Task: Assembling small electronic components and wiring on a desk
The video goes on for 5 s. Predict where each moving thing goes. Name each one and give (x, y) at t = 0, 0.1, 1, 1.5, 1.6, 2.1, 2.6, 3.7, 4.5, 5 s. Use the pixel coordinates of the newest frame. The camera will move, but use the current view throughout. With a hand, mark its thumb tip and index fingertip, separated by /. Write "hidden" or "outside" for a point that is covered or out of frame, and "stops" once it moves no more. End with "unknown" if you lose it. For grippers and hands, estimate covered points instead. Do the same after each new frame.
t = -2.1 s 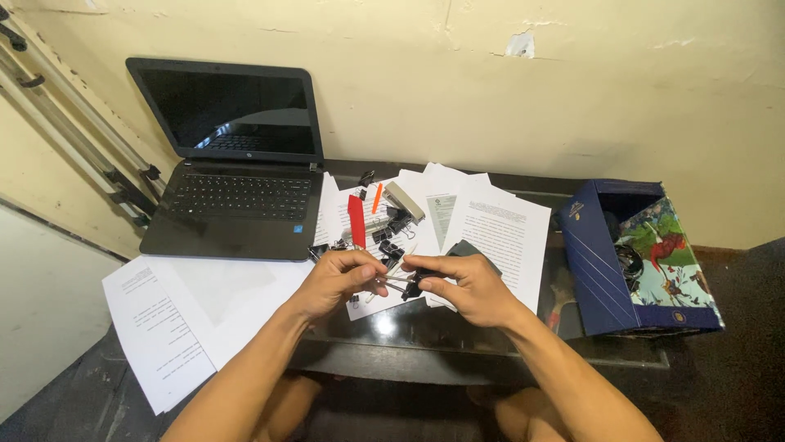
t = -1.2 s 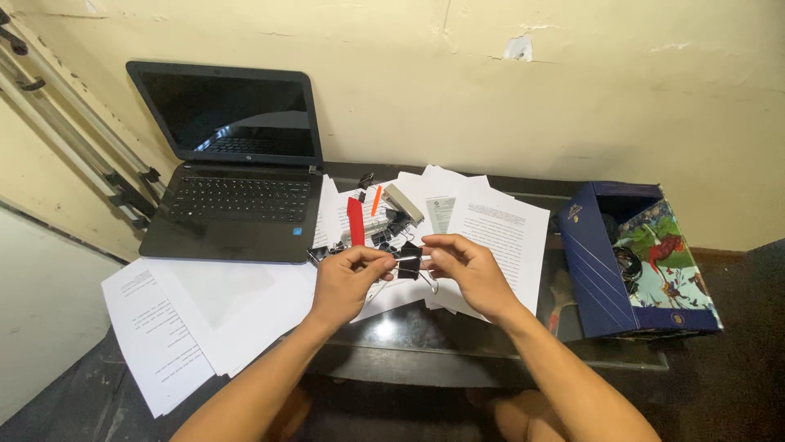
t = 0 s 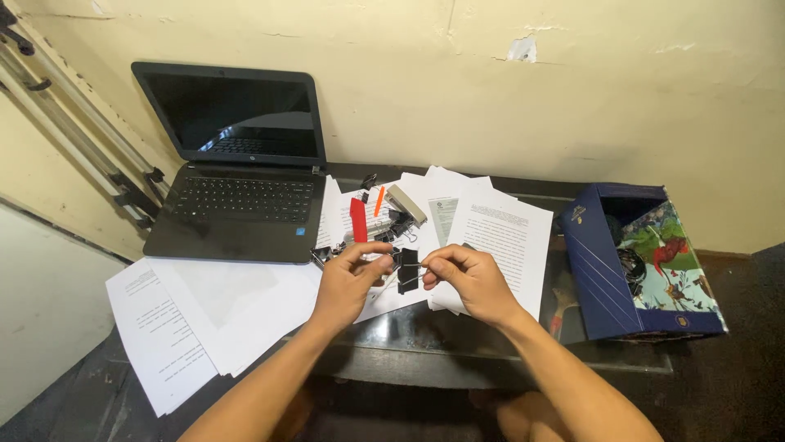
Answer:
large black binder clip: (408, 270) (402, 266) (404, 281) (400, 275) (401, 276) (399, 275) (399, 275) (581, 232) hidden hidden
left hand: (387, 258)/(386, 248) (387, 260)/(384, 247) (397, 286)/(396, 261) (394, 281)/(395, 266) (393, 281)/(396, 269) (392, 279)/(395, 267) (394, 280)/(395, 268) (351, 309)/(352, 297) (350, 305)/(352, 292) (330, 266)/(334, 259)
right hand: (432, 260)/(425, 263) (427, 261)/(422, 261) (421, 283)/(424, 263) (412, 292)/(417, 250) (411, 298)/(416, 246) (413, 295)/(416, 247) (417, 290)/(419, 252) (584, 234)/(601, 209) (635, 272)/(603, 257) (526, 209)/(527, 193)

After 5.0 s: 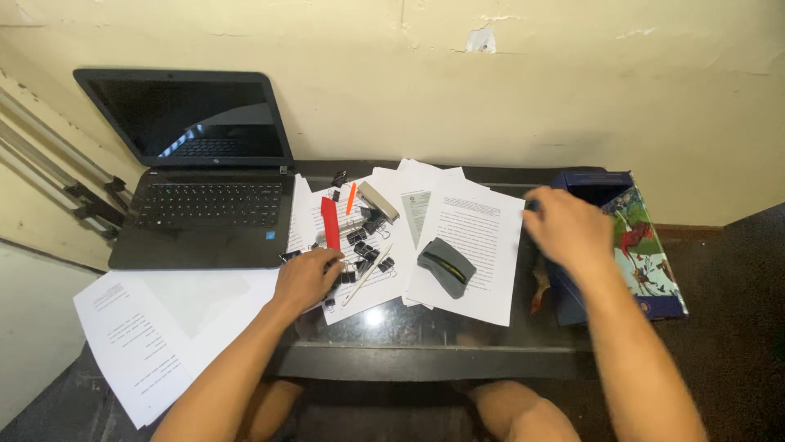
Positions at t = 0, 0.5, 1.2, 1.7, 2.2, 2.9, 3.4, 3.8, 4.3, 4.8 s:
large black binder clip: (365, 250) (379, 245) (389, 231) (413, 260) (415, 268) (407, 260) (402, 269) (388, 252) (369, 237) (382, 255)
folded grey cloth: (446, 266) (452, 253) (449, 248) (449, 275) (453, 280) (444, 279) (455, 272) (447, 271) (436, 281) (439, 274)
left hand: (338, 267)/(341, 260) (367, 246)/(373, 240) (381, 231)/(376, 235) (379, 252)/(384, 250) (384, 251)/(398, 259) (408, 283)/(400, 252) (401, 288)/(410, 267) (393, 277)/(391, 251) (367, 248)/(374, 235) (388, 269)/(381, 246)
right hand: (528, 216)/(529, 200) (454, 261)/(465, 236) (427, 245)/(441, 225) (422, 272)/(436, 252) (424, 284)/(436, 262) (412, 283)/(424, 260) (429, 274)/(444, 251) (418, 274)/(434, 255) (409, 285)/(419, 265) (414, 271)/(425, 254)

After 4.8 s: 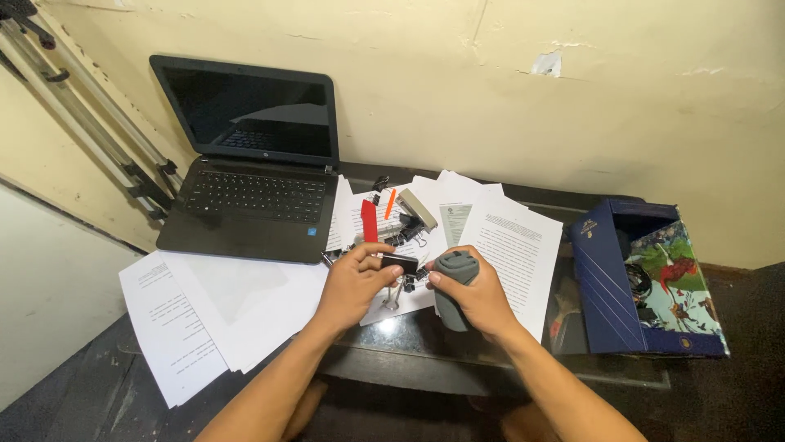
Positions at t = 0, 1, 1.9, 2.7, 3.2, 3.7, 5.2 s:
large black binder clip: (399, 264) (413, 262) (407, 265) (411, 277) (409, 284) (415, 293) (412, 289)
folded grey cloth: (454, 282) (448, 281) (439, 285) (442, 288) (436, 284) (437, 287) (430, 293)
left hand: (399, 273)/(393, 248) (399, 272)/(405, 266) (399, 265)/(403, 264) (405, 279)/(405, 283) (401, 278)/(403, 281) (410, 286)/(410, 290) (405, 281)/(407, 284)
right hand: (426, 276)/(438, 259) (426, 275)/(445, 261) (414, 282)/(431, 266) (434, 269)/(440, 251) (423, 289)/(429, 262) (433, 293)/(433, 267) (423, 301)/(425, 278)

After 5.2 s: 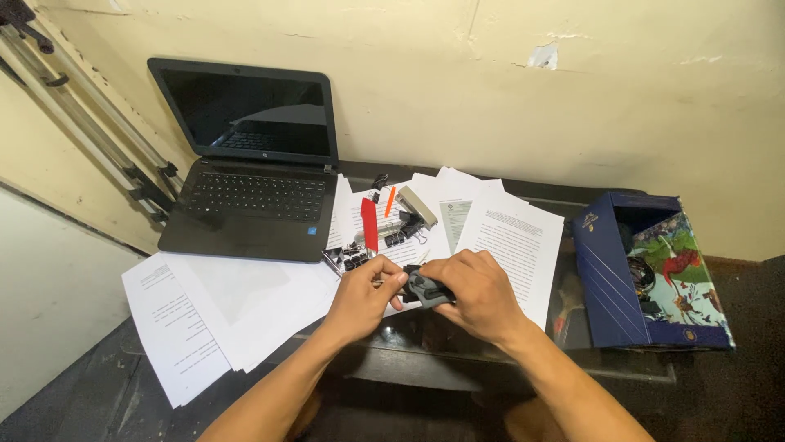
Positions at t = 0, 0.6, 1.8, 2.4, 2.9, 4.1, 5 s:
large black binder clip: (411, 285) (412, 287) (397, 264) (403, 275) (414, 281) (415, 278) (412, 268)
folded grey cloth: (428, 289) (429, 287) (448, 275) (437, 290) (443, 283) stops
left hand: (403, 277)/(406, 281) (405, 280)/(407, 284) (381, 259)/(386, 259) (401, 275)/(404, 265) (410, 282)/(414, 270) (411, 284)/(414, 271) (409, 275)/(412, 263)
right hand: (421, 297)/(422, 273) (426, 289)/(426, 269) (439, 283)/(443, 251) (424, 289)/(427, 260) (433, 278)/(437, 250) (433, 287)/(437, 260) (432, 284)/(435, 256)

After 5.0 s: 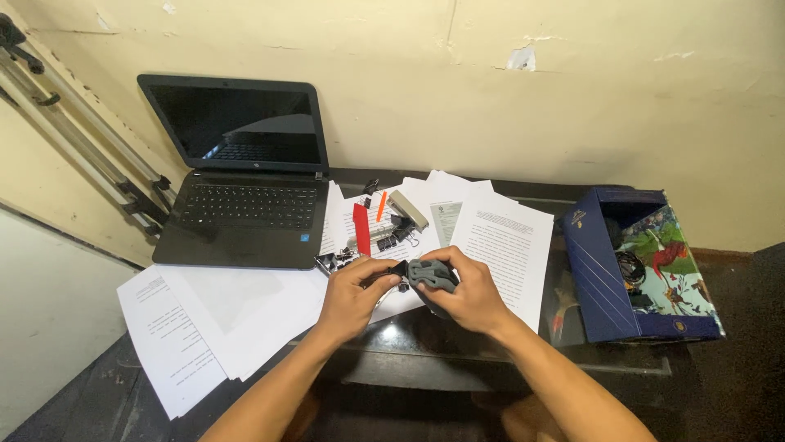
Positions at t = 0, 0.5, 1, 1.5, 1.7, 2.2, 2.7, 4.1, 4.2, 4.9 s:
left hand: (398, 276)/(400, 265) (392, 277)/(395, 265) (392, 281)/(395, 269) (393, 280)/(397, 268) (390, 276)/(394, 265) (402, 285)/(404, 272) (397, 280)/(399, 269) (398, 281)/(391, 276) stops

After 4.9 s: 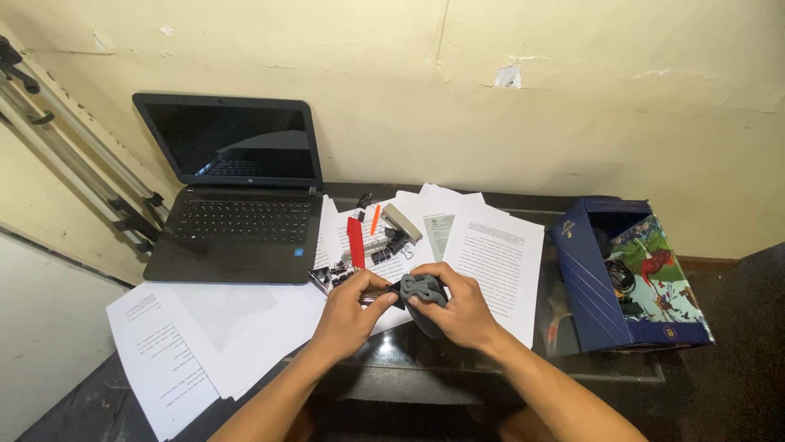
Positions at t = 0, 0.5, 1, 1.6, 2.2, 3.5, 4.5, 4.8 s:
large black binder clip: (396, 292) (392, 287) (387, 285) (396, 297) (399, 296) (401, 286) (393, 276) (390, 276)
left hand: (394, 298)/(386, 291) (387, 290)/(381, 279) (382, 285)/(373, 277) (392, 296)/(383, 287) (393, 295)/(387, 288) (396, 295)/(386, 273) (390, 287)/(387, 285) (386, 287)/(383, 284)
right hand: (412, 301)/(412, 273) (410, 304)/(409, 277) (408, 305)/(405, 279) (412, 295)/(412, 268) (414, 291)/(414, 265) (420, 289)/(421, 264) (420, 288)/(425, 258) (411, 298)/(409, 273)

